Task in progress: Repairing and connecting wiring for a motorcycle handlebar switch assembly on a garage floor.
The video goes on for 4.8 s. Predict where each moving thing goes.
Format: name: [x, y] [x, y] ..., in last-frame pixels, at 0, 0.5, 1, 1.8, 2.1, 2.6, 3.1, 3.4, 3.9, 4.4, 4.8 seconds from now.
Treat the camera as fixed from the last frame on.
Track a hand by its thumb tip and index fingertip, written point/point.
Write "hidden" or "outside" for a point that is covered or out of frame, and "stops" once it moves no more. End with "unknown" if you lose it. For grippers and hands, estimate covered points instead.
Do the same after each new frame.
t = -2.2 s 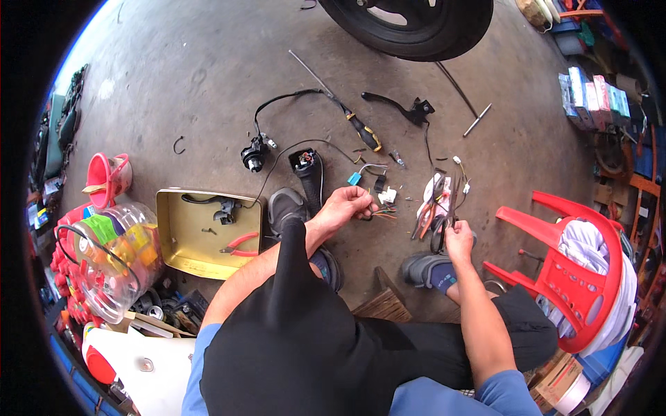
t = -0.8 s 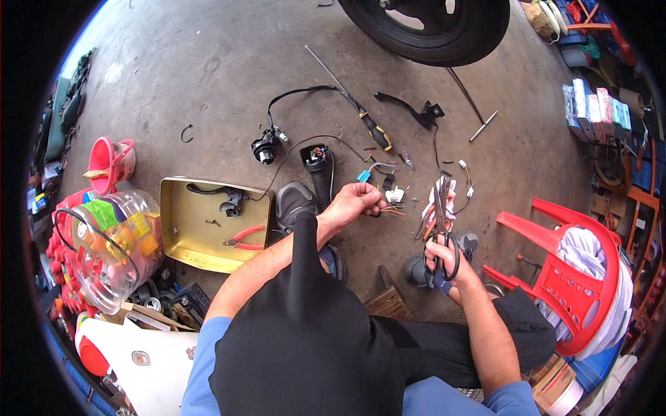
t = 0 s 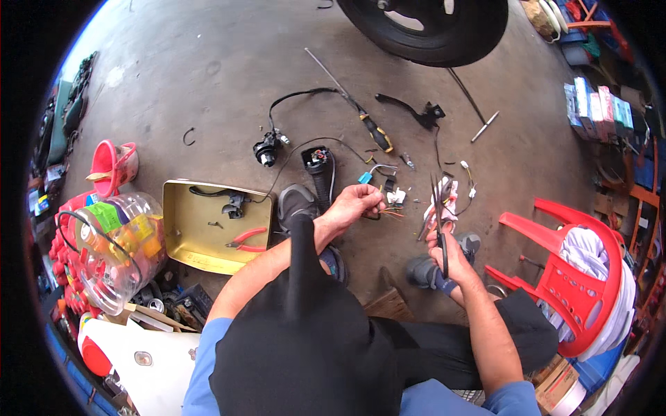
large black-handled scissors: [439, 227] [426, 210] [409, 217] [403, 218] [404, 218] [404, 218] [402, 218] [402, 219] [401, 219] [401, 218] [400, 224]
right hand: [432, 250]/[432, 239] [429, 234]/[437, 222] [417, 242]/[424, 226] [411, 243]/[417, 231] [408, 243]/[415, 229] [409, 244]/[416, 232] [408, 242]/[415, 226] [407, 243]/[415, 226] [405, 244]/[414, 228] [405, 242]/[414, 224] [399, 246]/[408, 234]

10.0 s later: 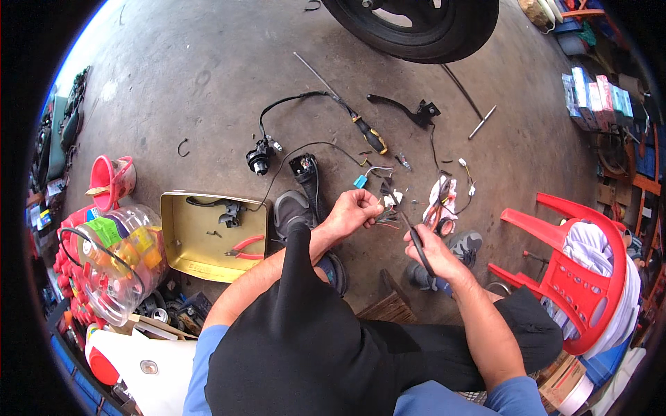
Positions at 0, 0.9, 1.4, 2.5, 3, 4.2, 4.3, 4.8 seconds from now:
large black-handled scissors: [410, 227] [398, 223] [399, 223] [400, 224] [401, 231] [450, 202] stops
left hand: [382, 207]/[377, 209] [383, 214]/[379, 209] [383, 215]/[379, 210] [379, 211]/[380, 210] [381, 209]/[379, 213] [371, 199]/[370, 203] stops
right hand: [406, 251]/[411, 241] [405, 252]/[415, 232] [405, 252]/[414, 233] [405, 250]/[412, 233] [400, 254]/[404, 245] [418, 194]/[418, 189] [404, 184]/[406, 179] [397, 177]/[401, 174]

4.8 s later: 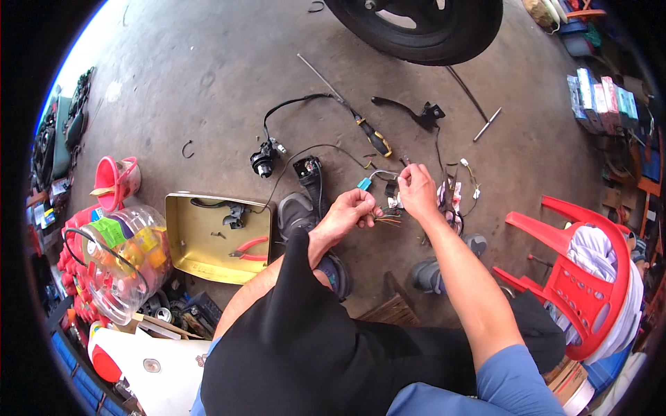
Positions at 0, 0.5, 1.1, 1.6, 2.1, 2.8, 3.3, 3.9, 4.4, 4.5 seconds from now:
black cable with coloured wire ends: [373, 218] [375, 216] [378, 216] [371, 233] stops
blue connector with short wires: [365, 183] [366, 184] [388, 171] [393, 172] [390, 182] [395, 193] [394, 188] [403, 187] stops
left hand: [374, 202]/[374, 205] [373, 200]/[374, 204] [378, 200]/[379, 203] [368, 201]/[368, 198] [267, 154]/[245, 159] [282, 165]/[255, 154] [275, 165]/[249, 155] [272, 167]/[240, 154] [271, 176]/[254, 159] [277, 181]/[264, 164]
right hand: [402, 179]/[406, 177] [393, 176]/[391, 170] [411, 184]/[412, 183] [419, 184]/[421, 183] [417, 192]/[418, 191] [420, 203]/[421, 201] stops

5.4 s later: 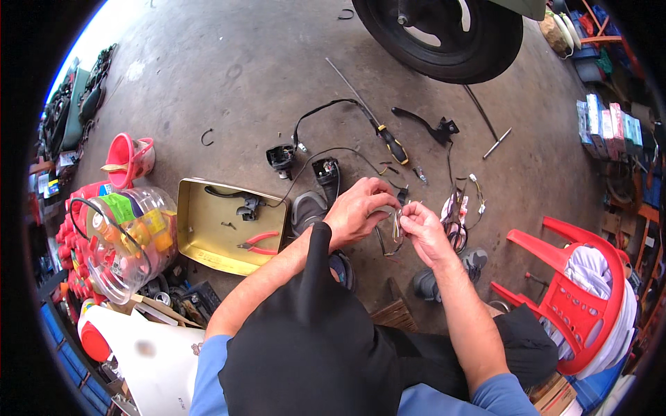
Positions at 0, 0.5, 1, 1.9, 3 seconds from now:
blue connector with short wires: [391, 211] [386, 207] [381, 206] [378, 215] [409, 192]
left hand: [385, 216]/[394, 204] [385, 214]/[385, 206] [380, 207]/[376, 202] [382, 211]/[376, 209] [352, 153]/[357, 137]
right hand: [404, 217]/[404, 213] [407, 213]/[408, 208] [401, 203]/[400, 202] [402, 201]/[401, 204] [426, 203]/[428, 203]

